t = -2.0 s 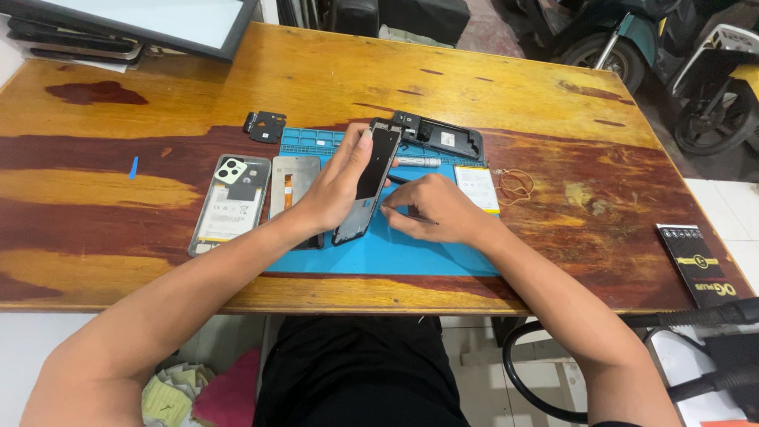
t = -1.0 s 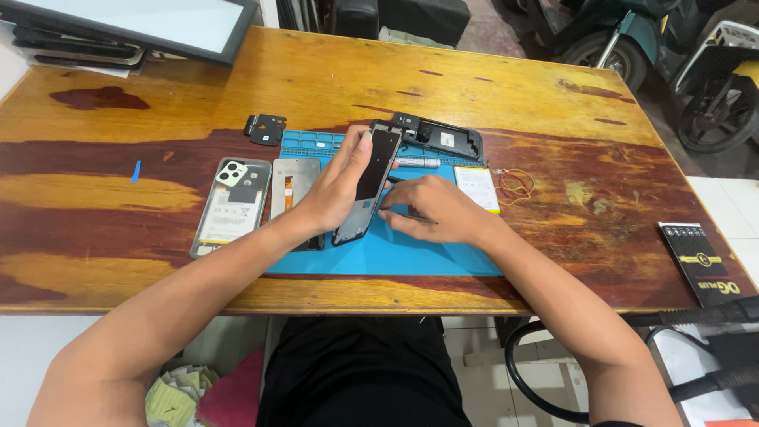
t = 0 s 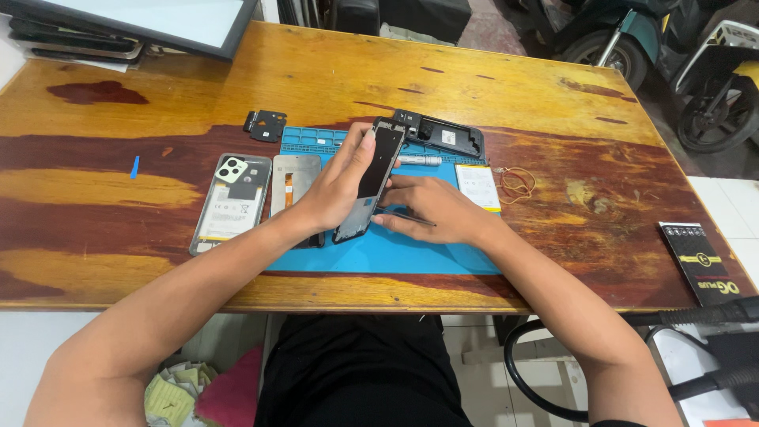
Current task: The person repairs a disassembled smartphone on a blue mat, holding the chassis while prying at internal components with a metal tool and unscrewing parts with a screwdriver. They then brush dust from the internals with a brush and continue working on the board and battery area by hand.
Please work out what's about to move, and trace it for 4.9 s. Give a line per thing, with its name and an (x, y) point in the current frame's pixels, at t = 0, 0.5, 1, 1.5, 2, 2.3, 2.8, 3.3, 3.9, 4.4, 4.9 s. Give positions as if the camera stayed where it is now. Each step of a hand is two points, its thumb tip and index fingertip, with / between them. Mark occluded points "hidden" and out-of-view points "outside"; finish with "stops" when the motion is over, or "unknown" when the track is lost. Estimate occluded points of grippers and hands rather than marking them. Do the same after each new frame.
black and silver phone chassis: (371, 180) (371, 180) (372, 181) (372, 181) (359, 169) (359, 171) (359, 171) (370, 180) stops
thin metal pry tool: (406, 216) (405, 216) (405, 216) (405, 216) (433, 182) (425, 187) (425, 187) (422, 196) (422, 201) (424, 198) (429, 193)
left hand: (368, 136)/(389, 144) (368, 136)/(389, 144) (367, 135)/(389, 143) (367, 136)/(390, 142) (346, 118)/(375, 133) (346, 120)/(373, 135) (346, 121)/(372, 139) (365, 134)/(389, 137) (350, 125)/(377, 135) (356, 128)/(379, 136) (358, 128)/(384, 132)
right hand: (378, 224)/(382, 213) (378, 225)/(382, 212) (377, 226)/(383, 214) (378, 226)/(383, 215) (408, 167)/(405, 159) (398, 176)/(393, 163) (398, 176)/(391, 165) (404, 181)/(399, 156) (398, 180)/(387, 159) (400, 172)/(394, 145) (407, 161)/(403, 132)

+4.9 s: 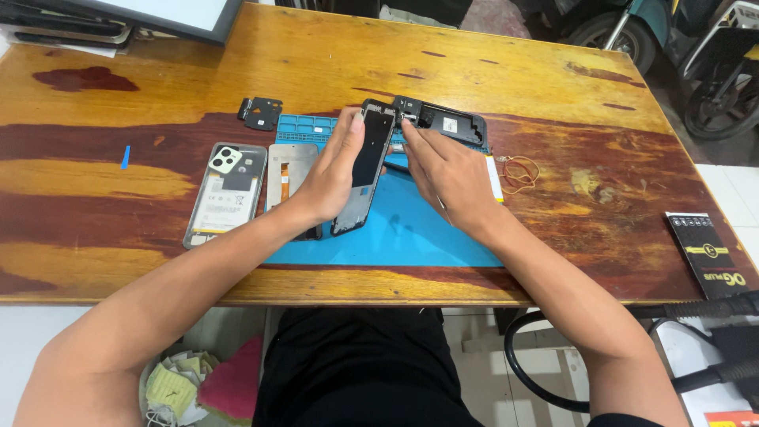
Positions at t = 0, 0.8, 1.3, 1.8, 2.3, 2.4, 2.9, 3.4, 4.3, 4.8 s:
thin metal pry tool: (429, 183) (425, 187) (423, 186) (422, 187) (417, 187) (415, 187) (412, 190) (428, 182) (433, 177) (432, 176)
right hand: (407, 150)/(403, 120) (404, 158)/(398, 125) (406, 157)/(398, 126) (404, 162)/(397, 131) (398, 159)/(393, 132) (398, 159)/(393, 131) (395, 161)/(391, 128) (401, 158)/(400, 133) (414, 150)/(408, 126) (412, 152)/(405, 125)

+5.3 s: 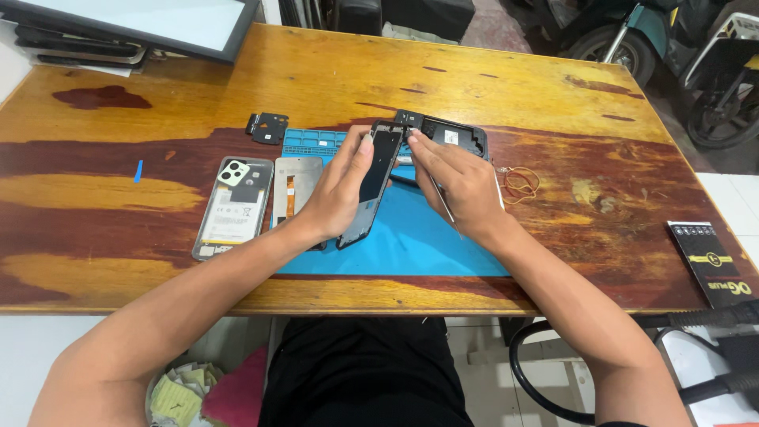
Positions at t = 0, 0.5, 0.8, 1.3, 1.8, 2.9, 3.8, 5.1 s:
thin metal pry tool: (435, 187) (435, 193) stops
right hand: (418, 163)/(411, 135) (417, 167)/(411, 140) (416, 166)/(410, 141) (413, 167)/(408, 141) (413, 167)/(407, 142) (411, 175)/(405, 154) (411, 170)/(406, 150) (415, 173)/(408, 148)

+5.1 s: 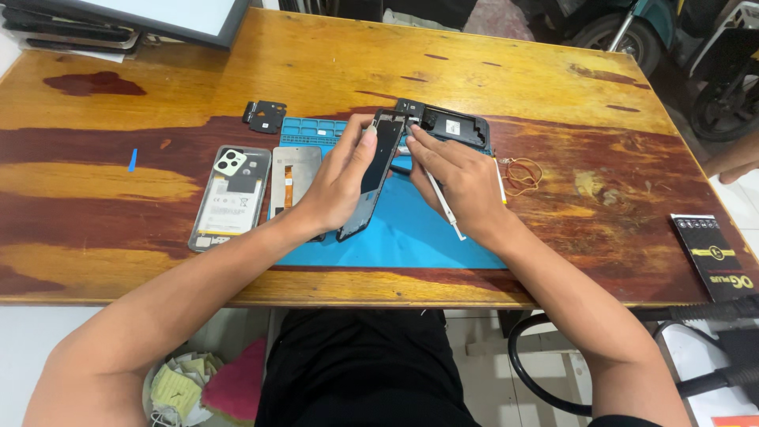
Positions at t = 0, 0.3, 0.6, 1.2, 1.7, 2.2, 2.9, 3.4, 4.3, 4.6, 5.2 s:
black and silver phone chassis: (374, 176) (368, 171) (365, 167) (350, 161) (352, 161) (357, 162) (362, 164) (365, 175) (370, 187) stops
thin metal pry tool: (435, 190) (421, 203) (416, 210) (404, 240) (403, 236) (413, 229) (449, 189) (429, 179) (420, 173) stops
left hand: (369, 131)/(391, 129) (361, 124)/(383, 125) (355, 118)/(378, 125) (329, 108)/(354, 123) (330, 108)/(357, 121) (338, 111)/(365, 118) (344, 113)/(382, 124) (346, 115)/(401, 141) (358, 127)/(406, 160) stops
right hand: (416, 164)/(409, 138) (401, 184)/(393, 158) (398, 193)/(388, 169) (384, 231)/(372, 217) (389, 229)/(373, 211) (390, 227)/(373, 216) (399, 192)/(407, 188) (410, 164)/(396, 131) (399, 167)/(396, 134) stops

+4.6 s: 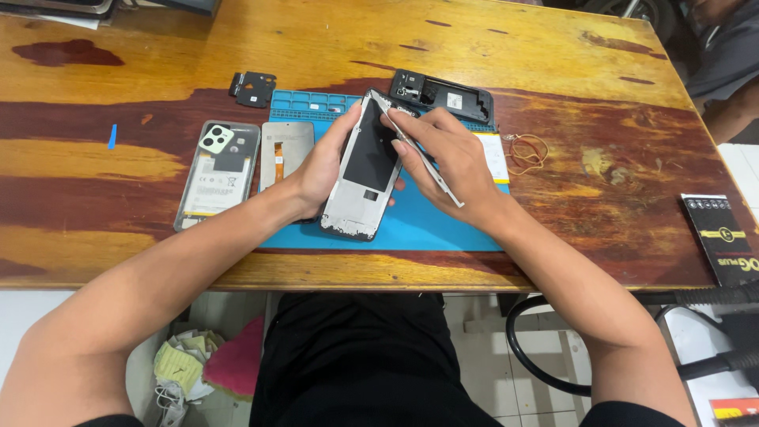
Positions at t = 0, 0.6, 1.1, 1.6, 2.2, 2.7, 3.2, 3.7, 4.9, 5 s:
thin metal pry tool: (419, 152) (419, 151) (418, 153) (418, 152) (424, 159) (431, 162) (426, 157) (425, 157) (407, 178) (405, 179)
left hand: (354, 102)/(404, 139) (351, 99)/(404, 139) (343, 99)/(404, 140) (344, 97)/(404, 135) (353, 104)/(405, 147) (348, 108)/(402, 144) (350, 109)/(404, 145) (349, 107)/(402, 144) (333, 105)/(376, 119) (335, 102)/(384, 131)
right hand: (394, 146)/(390, 111) (395, 144)/(391, 110) (394, 148)/(392, 108) (392, 151)/(390, 110) (405, 144)/(392, 119) (408, 148)/(389, 123) (412, 144)/(391, 119) (409, 146)/(391, 119) (386, 169)/(369, 171) (381, 170)/(366, 180)

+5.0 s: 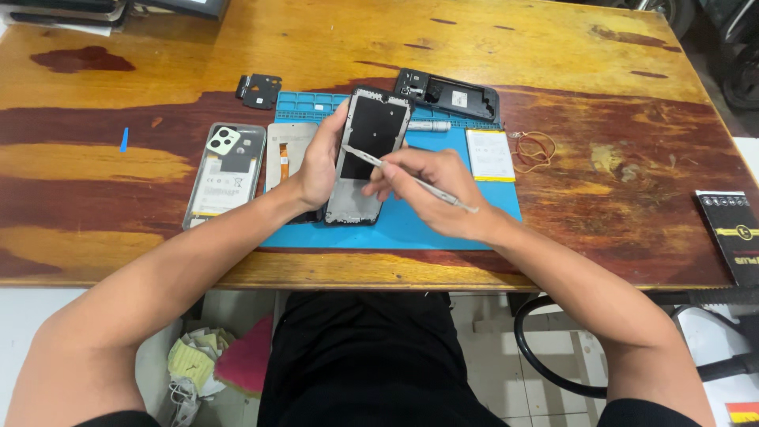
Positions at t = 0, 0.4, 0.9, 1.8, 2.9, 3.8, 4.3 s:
black and silver phone chassis: (366, 158) (364, 153) (361, 145) (368, 144) (378, 141) stops
thin metal pry tool: (410, 178) (402, 193) (389, 205) (388, 221) (398, 207) (400, 221) (422, 208)
left hand: (340, 103)/(389, 131) (340, 99)/(396, 134) (334, 88)/(394, 114) (343, 88)/(403, 114) (361, 85)/(415, 116) (364, 91)/(414, 127) (356, 91)/(410, 124)
right hand: (386, 169)/(371, 179) (376, 186)/(366, 199) (365, 205)/(357, 215) (367, 227)/(363, 221) (374, 219)/(358, 209) (375, 238)/(360, 218) (404, 225)/(384, 214)

